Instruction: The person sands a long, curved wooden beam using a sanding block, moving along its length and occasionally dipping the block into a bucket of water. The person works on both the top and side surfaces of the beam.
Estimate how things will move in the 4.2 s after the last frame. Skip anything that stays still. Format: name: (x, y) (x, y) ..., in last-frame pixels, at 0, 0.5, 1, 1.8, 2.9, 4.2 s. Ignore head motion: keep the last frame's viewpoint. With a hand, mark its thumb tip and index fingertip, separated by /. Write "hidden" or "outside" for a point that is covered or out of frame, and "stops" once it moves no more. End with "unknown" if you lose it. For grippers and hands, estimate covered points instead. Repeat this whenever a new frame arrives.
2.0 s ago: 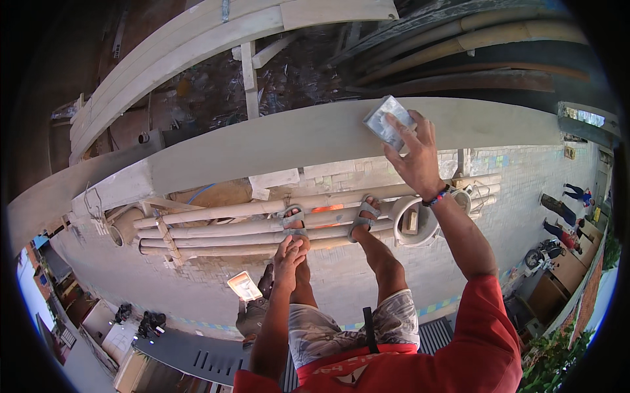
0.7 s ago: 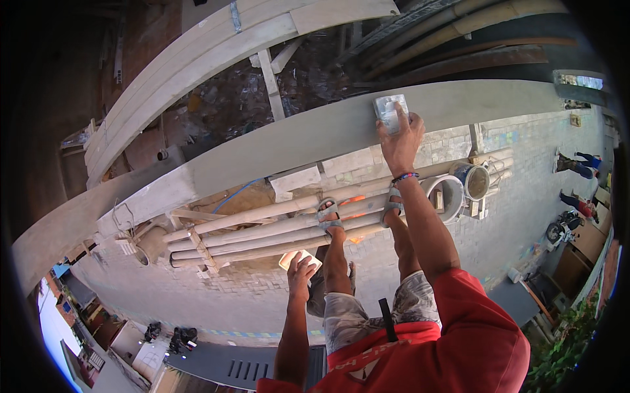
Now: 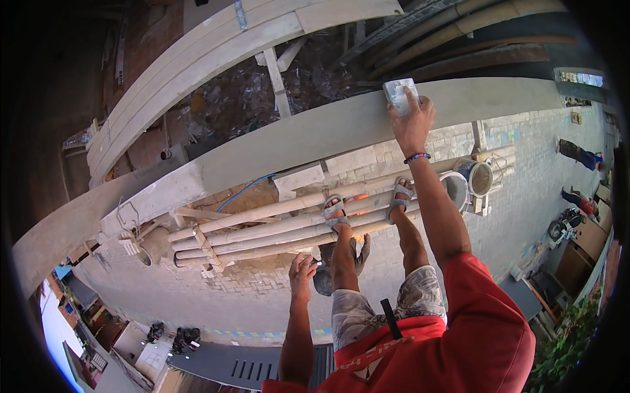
grey-white rectangular sanding block: (401, 96) (307, 163) (385, 110) (341, 136) (377, 116) (506, 94)
left hand: (305, 260)/(302, 253) (311, 255)/(307, 248) (316, 250)/(310, 244) (335, 244)/(329, 237) (330, 246)/(323, 238) (358, 227)/(346, 220)
right hand: (391, 109)/(405, 90) (312, 183)/(305, 158) (381, 129)/(386, 104) (346, 157)/(341, 129) (378, 134)/(383, 108) (500, 109)/(502, 92)

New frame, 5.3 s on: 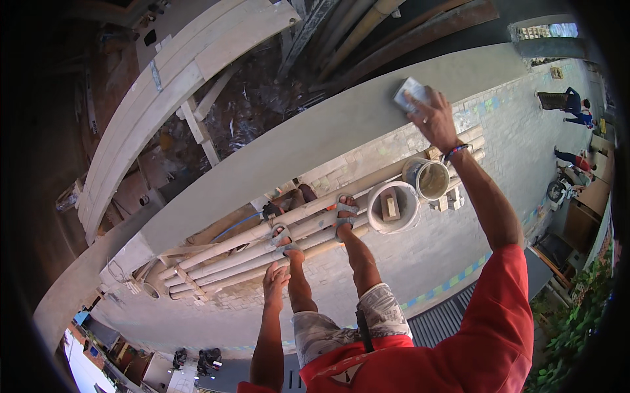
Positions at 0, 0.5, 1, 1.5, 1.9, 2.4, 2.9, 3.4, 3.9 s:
grey-white rectangular sanding block: (411, 95) (430, 76) (441, 78) (375, 108) (324, 125) (404, 234) (403, 296) (396, 307) (498, 109)
left hand: (281, 268)/(276, 261) (274, 278)/(269, 270) (281, 273)/(274, 262) (283, 285)/(276, 274) (275, 292)/(268, 286) (268, 274)/(261, 259) (362, 189)/(371, 153) (431, 104)/(439, 81) unknown
right hand: (411, 114)/(404, 93) (422, 92)/(425, 71) (432, 93)/(436, 73) (377, 125)/(371, 101) (332, 133)/(329, 108) (399, 249)/(406, 230) (403, 299)/(407, 291) (398, 308)/(400, 303) (506, 114)/(498, 101)

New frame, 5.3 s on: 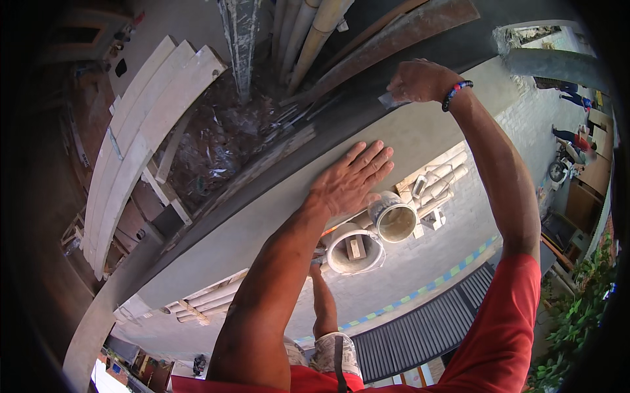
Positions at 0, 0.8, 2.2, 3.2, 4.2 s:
grey-white rectangular sanding block: (394, 98) (420, 58) (481, 50) (503, 71) (484, 83)
right hand: (399, 96)/(401, 94) (425, 63)/(419, 58) (483, 48)/(488, 44) (501, 74)/(510, 62) (483, 100)/(488, 77)

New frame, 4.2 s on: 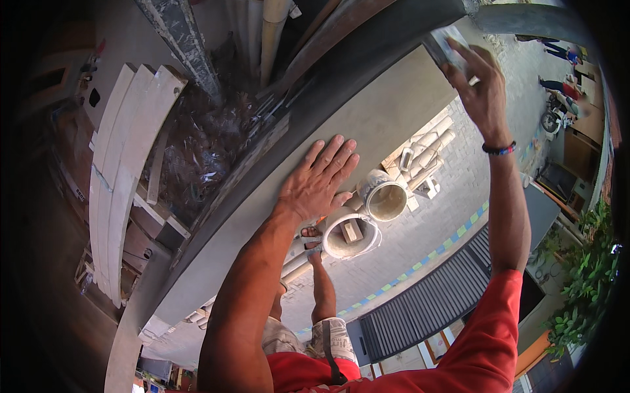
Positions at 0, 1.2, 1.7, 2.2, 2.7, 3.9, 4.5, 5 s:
grey-white rectangular sanding block: (447, 48) (363, 55) (456, 22) (459, 76) (474, 41) (283, 142) (281, 160) (278, 152)
right hand: (449, 67)/(451, 40) (370, 59)/(363, 50) (459, 24)/(461, 5) (451, 85)/(462, 64) (467, 48)/(477, 34) (295, 143)/(274, 133) (280, 163)/(271, 151) (276, 157)/(267, 149)

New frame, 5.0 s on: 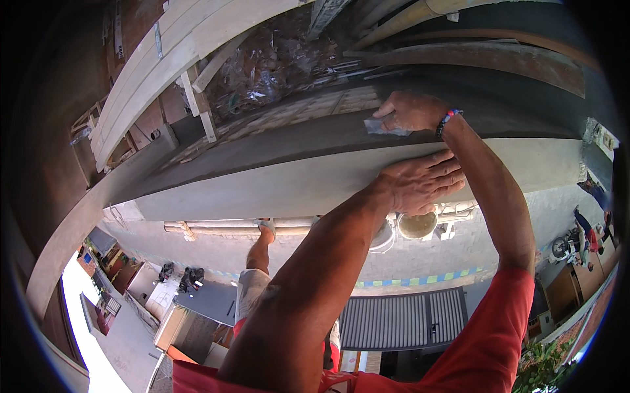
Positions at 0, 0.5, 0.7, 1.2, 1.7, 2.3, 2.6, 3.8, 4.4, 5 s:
grey-white rectangular sanding block: (385, 126) (438, 113) (482, 58) (524, 159) (512, 141) (567, 165) (545, 155) (580, 193) (336, 259) (329, 290)
right hand: (383, 130)/(374, 115) (429, 112)/(428, 105) (489, 63)/(482, 41) (505, 164)/(528, 149) (495, 153)/(514, 134) (553, 163)/(568, 156) (530, 160)/(547, 148) (577, 194)/(586, 193) (342, 264)/(343, 251) (341, 294)/(332, 287)

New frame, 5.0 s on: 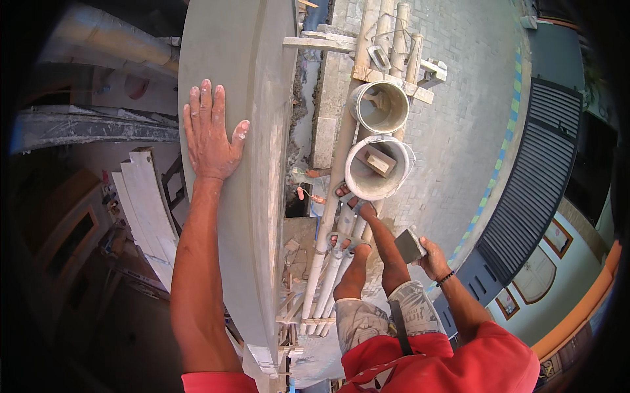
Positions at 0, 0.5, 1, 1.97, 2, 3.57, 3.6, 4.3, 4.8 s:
grey-white rectangular sanding block: (409, 247) (408, 255) (401, 249) (432, 244) (434, 243) (443, 220) (439, 222) (449, 221) (436, 220)
left hand: (247, 120)/(219, 85) (240, 109)/(215, 77) (242, 114)/(216, 81) (340, 184)/(311, 141) (357, 204)/(332, 164) (336, 307)/(330, 303) (335, 308)/(329, 303) (317, 309)/(311, 303) (308, 297)/(284, 284)
right hand: (422, 237)/(411, 241) (421, 248)/(410, 250) (413, 242)/(402, 245) (446, 235)/(435, 237) (446, 235)/(436, 237) (451, 210)/(445, 209) (448, 212)/(442, 210) (449, 233)/(446, 199) (437, 230)/(440, 201)

